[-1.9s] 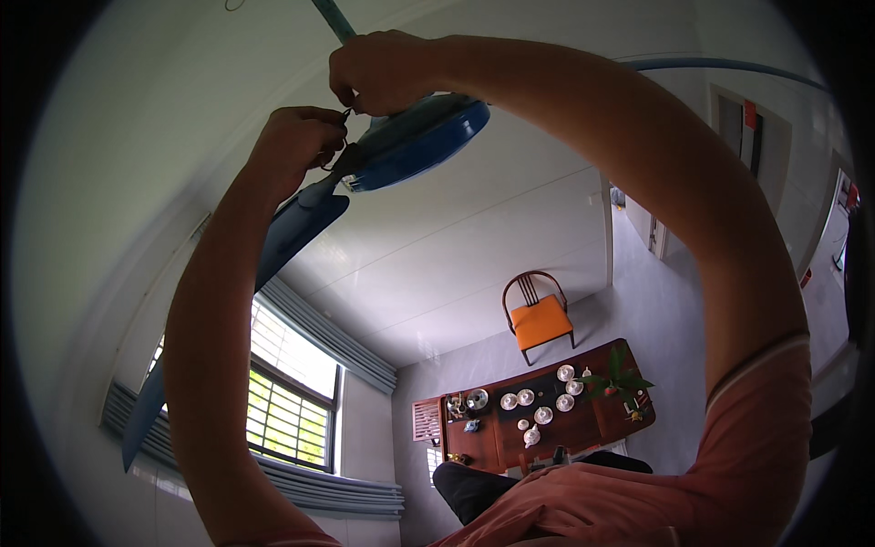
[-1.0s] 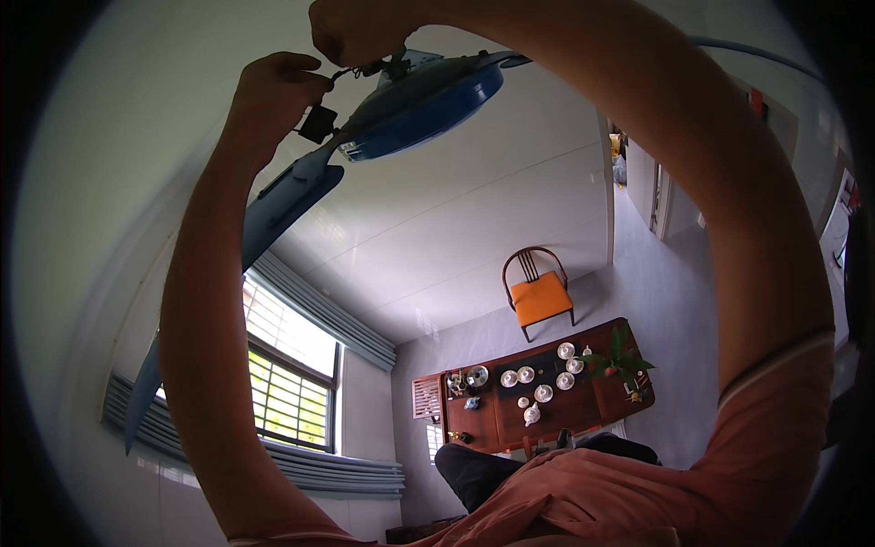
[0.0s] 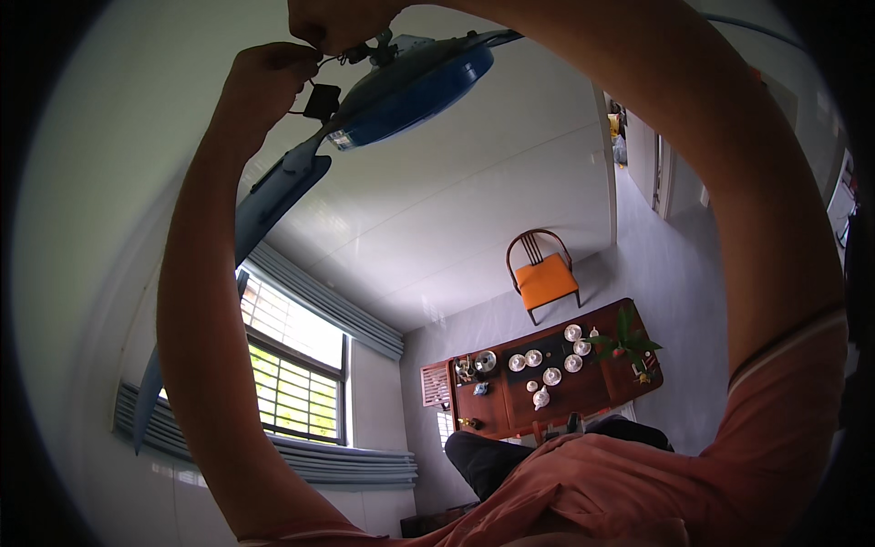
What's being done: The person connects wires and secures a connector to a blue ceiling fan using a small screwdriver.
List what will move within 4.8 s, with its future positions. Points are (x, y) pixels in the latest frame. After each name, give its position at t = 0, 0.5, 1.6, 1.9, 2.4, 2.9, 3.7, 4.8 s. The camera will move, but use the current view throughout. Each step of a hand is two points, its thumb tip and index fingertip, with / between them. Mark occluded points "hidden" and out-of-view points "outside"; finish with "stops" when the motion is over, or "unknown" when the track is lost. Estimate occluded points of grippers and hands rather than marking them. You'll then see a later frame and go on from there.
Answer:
black fan capacitor with wires: (323, 103) (316, 112) (322, 112) (329, 109) (333, 111) (328, 120) (356, 96) (361, 97)
left hand: (310, 61)/(305, 55) (303, 73)/(306, 77) (308, 80)/(318, 85) (316, 80)/(323, 78) (318, 72)/(320, 64) (323, 82)/(328, 68) (346, 74)/(344, 66) (356, 65)/(365, 63)
right hand: (331, 42)/(329, 42) (339, 45)/(329, 54) (338, 48)/(325, 54) (345, 46)/(333, 57) (344, 47)/(332, 55) (335, 75)/(340, 64) (368, 55)/(373, 51) (371, 62)/(369, 62)

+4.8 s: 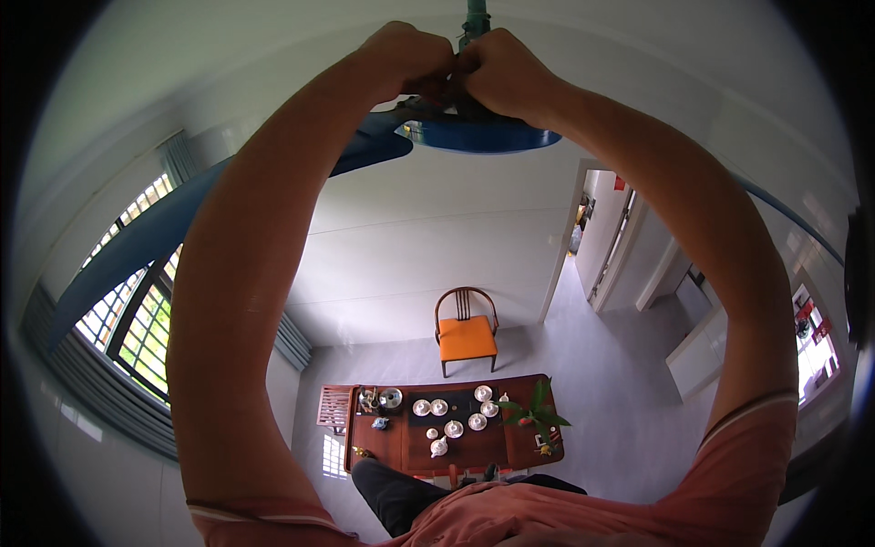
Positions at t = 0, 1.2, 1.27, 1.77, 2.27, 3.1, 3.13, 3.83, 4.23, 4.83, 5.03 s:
black fan capacitor with wires: (431, 105) (434, 108) (433, 107) (419, 114) (412, 118) (412, 116) (410, 115) (390, 100) (378, 104) (370, 105) (372, 108)
left hand: (444, 76)/(451, 78) (426, 73)/(432, 67) (432, 61)/(435, 52) (430, 64)/(424, 55) (426, 64)/(420, 58) (429, 68)/(423, 62) (428, 66)/(421, 61) (417, 74)/(412, 87) (411, 78)/(406, 90) (403, 72)/(403, 85) (408, 77)/(409, 87)
right hand: (463, 81)/(457, 80) (462, 62)/(449, 63) (461, 62)/(449, 62) (457, 69)/(439, 65) (454, 69)/(438, 68) (451, 68)/(438, 66) (450, 67)/(436, 66) (441, 63)/(430, 61) stops

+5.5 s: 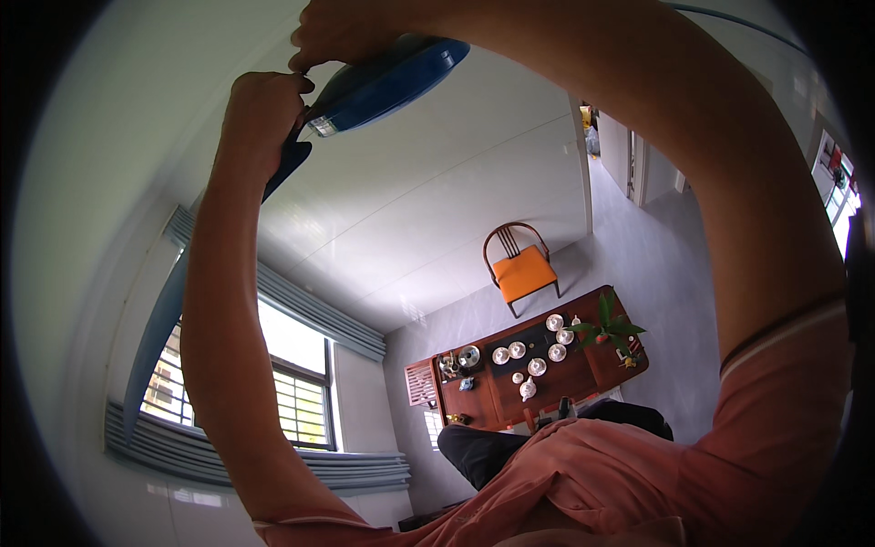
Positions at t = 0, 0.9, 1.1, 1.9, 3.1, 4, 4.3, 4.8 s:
black fan capacitor with wires: hidden hidden hidden hidden hidden (257, 224) (453, 344) (498, 380)
left hand: (302, 100)/(314, 89) (241, 106)/(261, 110) (253, 105)/(266, 112) (335, 36)/(325, 27) (316, 43)/(304, 45) (207, 165)/(261, 135) (412, 300)/(451, 286) (449, 357)/(491, 337)
right hand: (331, 51)/(325, 55) (314, 45)/(313, 42) (312, 50)/(311, 41) (346, 35)/(357, 33) (505, 252)/(521, 251) (569, 306)/(573, 304) (550, 320)/(542, 324) (527, 353)/(512, 369)

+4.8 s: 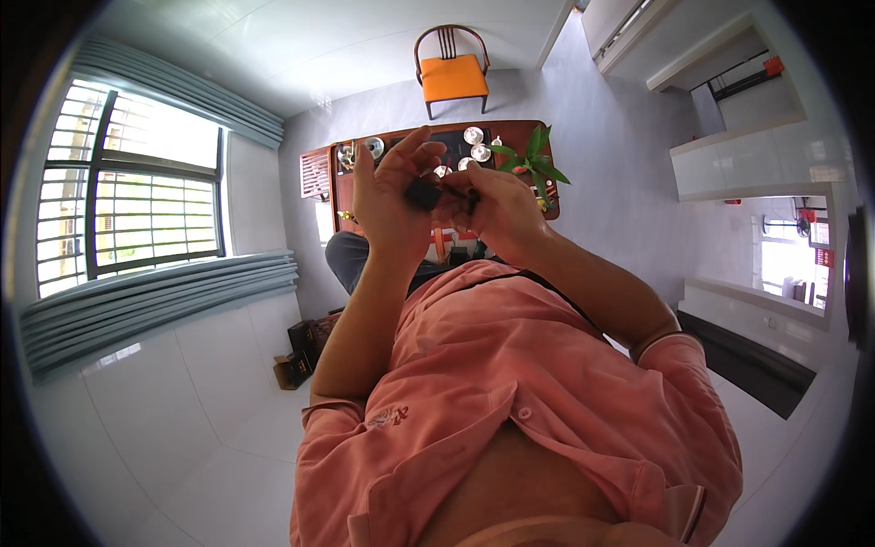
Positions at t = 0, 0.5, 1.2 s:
black fan capacitor with wires: (422, 194) (474, 206) hidden
left hand: (357, 148)/(425, 129) (399, 169)/(427, 162) (454, 261)/(458, 242)
right hand: (472, 165)/(444, 181) (473, 183)/(461, 193) (484, 209)/(485, 218)

